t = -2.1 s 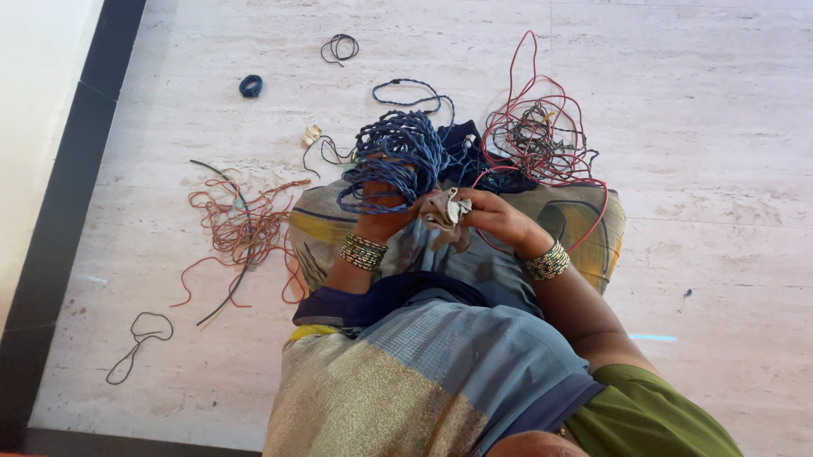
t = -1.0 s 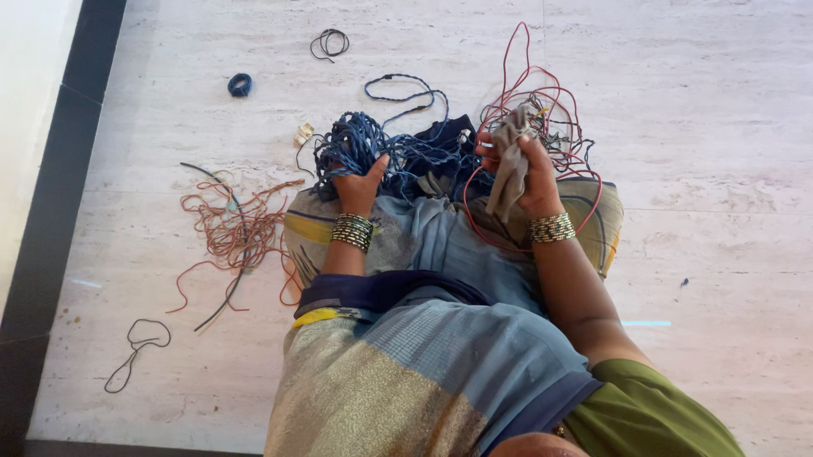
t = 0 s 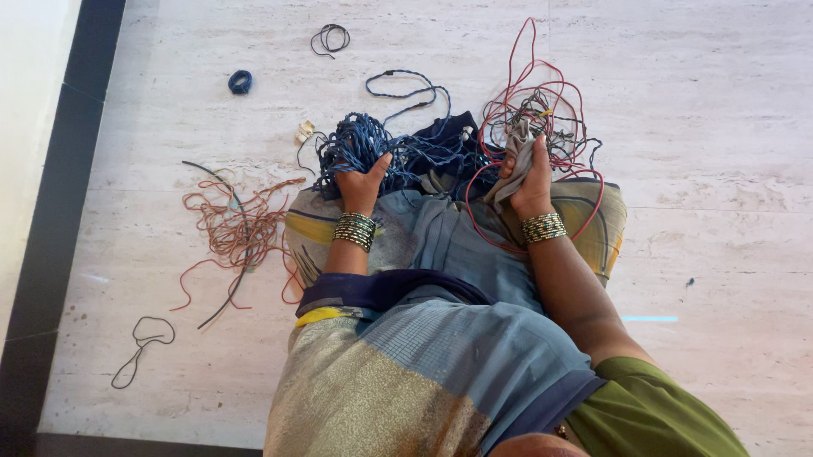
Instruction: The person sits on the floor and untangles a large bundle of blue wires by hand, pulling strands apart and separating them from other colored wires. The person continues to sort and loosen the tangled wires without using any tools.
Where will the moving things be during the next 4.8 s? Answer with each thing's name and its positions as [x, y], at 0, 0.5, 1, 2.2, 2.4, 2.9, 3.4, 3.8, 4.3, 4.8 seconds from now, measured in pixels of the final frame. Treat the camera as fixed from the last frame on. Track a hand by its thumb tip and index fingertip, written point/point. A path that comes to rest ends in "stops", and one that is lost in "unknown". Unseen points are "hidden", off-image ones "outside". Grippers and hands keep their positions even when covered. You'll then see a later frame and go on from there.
blue twisted wire bundle: [357, 146] [358, 147] [359, 146] [396, 140] stops
grey-brown cloth rag: [514, 165] [515, 167] [515, 166] [464, 180] [463, 182] [463, 184] [465, 183] [465, 183] [466, 182] [463, 195]
left hand: [390, 155]/[366, 140] [392, 156]/[367, 140] [392, 158]/[370, 141] [367, 132]/[373, 129] [368, 132]/[374, 128] [372, 133]/[376, 130] [375, 132]/[375, 129] [375, 131]/[376, 129] [377, 132]/[377, 130] [369, 134]/[376, 132]
right hand: [542, 134]/[517, 143] [544, 135]/[518, 144] [546, 137]/[515, 144] [451, 151]/[448, 138] [448, 154]/[454, 154] [452, 155]/[463, 158] [455, 153]/[458, 138] [456, 154]/[458, 139] [462, 154]/[463, 134] [455, 174]/[443, 151]

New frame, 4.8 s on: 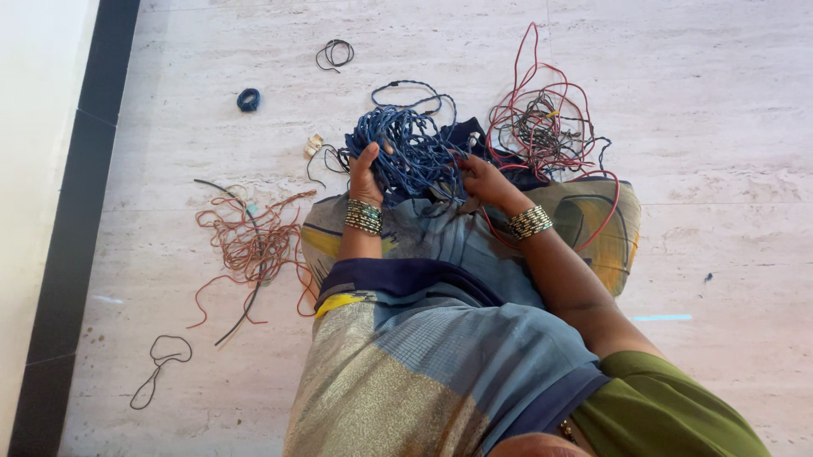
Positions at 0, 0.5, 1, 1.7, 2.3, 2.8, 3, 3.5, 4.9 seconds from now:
blue twisted wire bundle: [401, 150] [426, 172] [416, 169] [417, 167] [419, 171] [419, 167] [415, 164] [418, 167] [442, 177]
grey-brown cloth rag: [471, 201] [477, 178] [493, 182] [482, 187] [435, 169] [476, 168] [490, 186] [478, 213] [494, 203]
left hand: [376, 145]/[382, 143] [417, 167]/[417, 159] [405, 161]/[404, 158] [403, 159]/[401, 155] [423, 168]/[418, 155] [415, 162]/[406, 150] [408, 158]/[402, 153] [416, 162]/[407, 148] [440, 180]/[434, 152]
right hand: [462, 180]/[449, 158] [469, 158]/[463, 138] [493, 149]/[486, 138] [475, 159]/[467, 144] [451, 171]/[435, 142] [491, 157]/[477, 142] [497, 144]/[492, 134] [458, 178]/[457, 167] [486, 138]/[483, 130]

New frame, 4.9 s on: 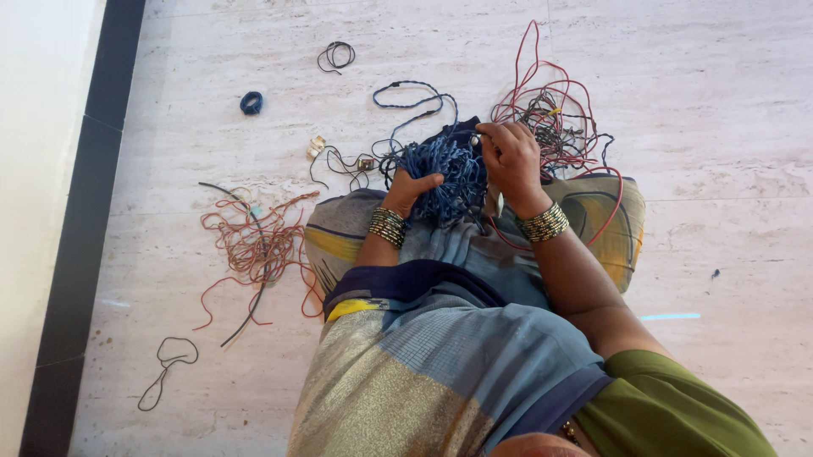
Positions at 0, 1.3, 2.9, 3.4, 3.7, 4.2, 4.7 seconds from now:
blue twisted wire bundle: [442, 175] [396, 142] [402, 201] [301, 116] [313, 124] [414, 150] [372, 124]
grey-brown cloth rag: [494, 201] [482, 214] hidden [455, 190] [465, 235] [477, 191] [467, 190]
left hand: [440, 179]/[433, 151] [337, 155]/[353, 138] [360, 213]/[381, 176] [267, 160]/[264, 109] [356, 134]/[323, 123] [449, 188]/[428, 153] [413, 135]/[394, 117]
right hand: [485, 136]/[482, 128] [453, 194]/[451, 186] unknown

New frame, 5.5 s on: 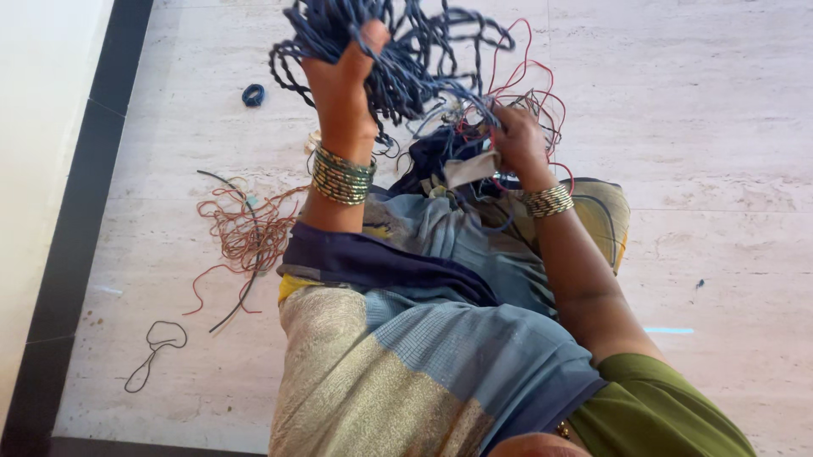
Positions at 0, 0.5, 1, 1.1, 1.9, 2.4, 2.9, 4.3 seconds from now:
blue twisted wire bundle: [375, 53] [249, 48] [239, 88] [222, 110] [204, 93] [196, 117] [375, 183] [414, 148]
grey-brown cloth rag: [473, 168] [545, 105] [660, 87] [646, 111] [432, 236] [560, 138] [527, 158] [496, 231]
left hand: [379, 36]/[360, 13] [258, 22]/[232, 11] [180, 89]/[206, 98] [160, 110]/[192, 115] [247, 112]/[213, 91] [223, 113]/[172, 95] [325, 217]/[348, 156] [445, 202]/[421, 155]
right hand: [491, 128]/[490, 119] [546, 58]/[556, 46] [657, 49]/[655, 42] [639, 63]/[638, 57] [399, 214]/[388, 200] [592, 67]/[593, 61] [514, 78]/[512, 79] [462, 198]/[451, 190]

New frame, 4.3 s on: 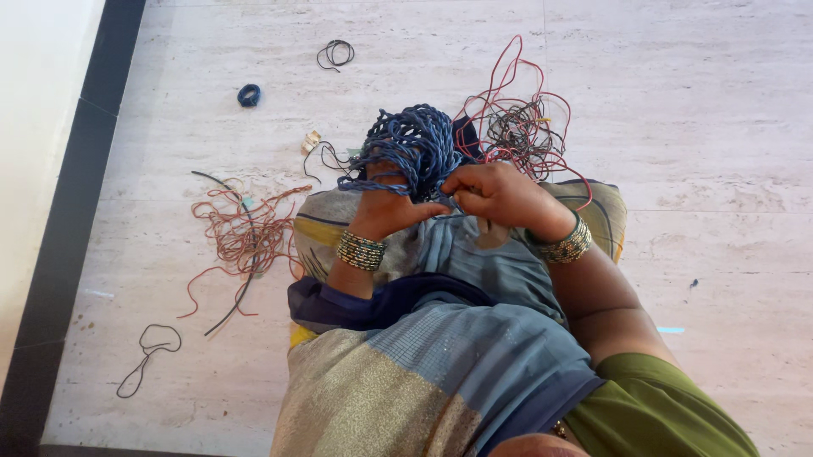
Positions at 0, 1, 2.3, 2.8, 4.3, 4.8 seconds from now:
blue twisted wire bundle: [409, 150] [396, 157] [217, 121] [307, 116] [383, 150] [405, 158]
grey-brown cloth rag: [492, 232] [494, 203] [608, 85] [582, 83] [473, 162] [494, 132]
red and black wire tangle: [518, 129] [518, 129] [510, 141] [510, 139] [502, 126] [502, 126]
left hand: [440, 204]/[417, 157] [421, 201]/[404, 159] [150, 200]/[164, 136] [312, 127]/[288, 105] [377, 163]/[368, 138] [422, 180]/[405, 146]
right hand: [457, 200]/[447, 192] [484, 156]/[488, 145] [640, 57]/[620, 50] [584, 66]/[586, 67] [480, 146]/[470, 121] [485, 147]/[503, 101]

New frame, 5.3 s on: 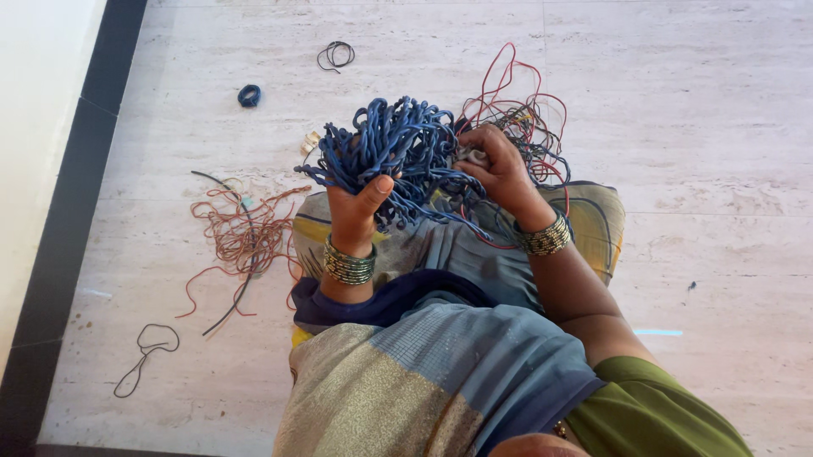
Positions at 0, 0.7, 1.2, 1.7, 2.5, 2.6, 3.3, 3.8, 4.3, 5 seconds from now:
blue twisted wire bundle: [387, 152] [357, 137] [326, 138] [397, 143] [406, 147] [402, 147] [392, 147] [341, 138] [371, 137] [310, 132]
grey-brown cloth rag: [475, 159] [501, 176] [488, 204] [477, 191] [480, 203] [482, 203] [487, 179] [497, 181] [475, 195] [510, 181]
red and black wire tangle: [521, 129] [521, 129] [521, 129] [521, 129] [521, 129] [521, 129] [521, 129] [505, 139] [497, 140] [497, 140]
left hand: [387, 177]/[372, 142] [298, 159]/[318, 130] [323, 152]/[311, 141] [450, 182]/[422, 164] [447, 188]/[435, 163] [445, 183]/[431, 162] [435, 167]/[413, 153] [363, 147]/[331, 126] [401, 163]/[357, 130] [371, 150]/[311, 132]
right hand: [458, 168]/[462, 143] [495, 182]/[480, 144] [480, 202]/[463, 184] [466, 196]/[454, 176] [473, 206]/[465, 195] [474, 205]/[464, 192] [467, 202]/[486, 149] [492, 185]/[494, 171] [469, 200]/[452, 159] [503, 162]/[497, 154]

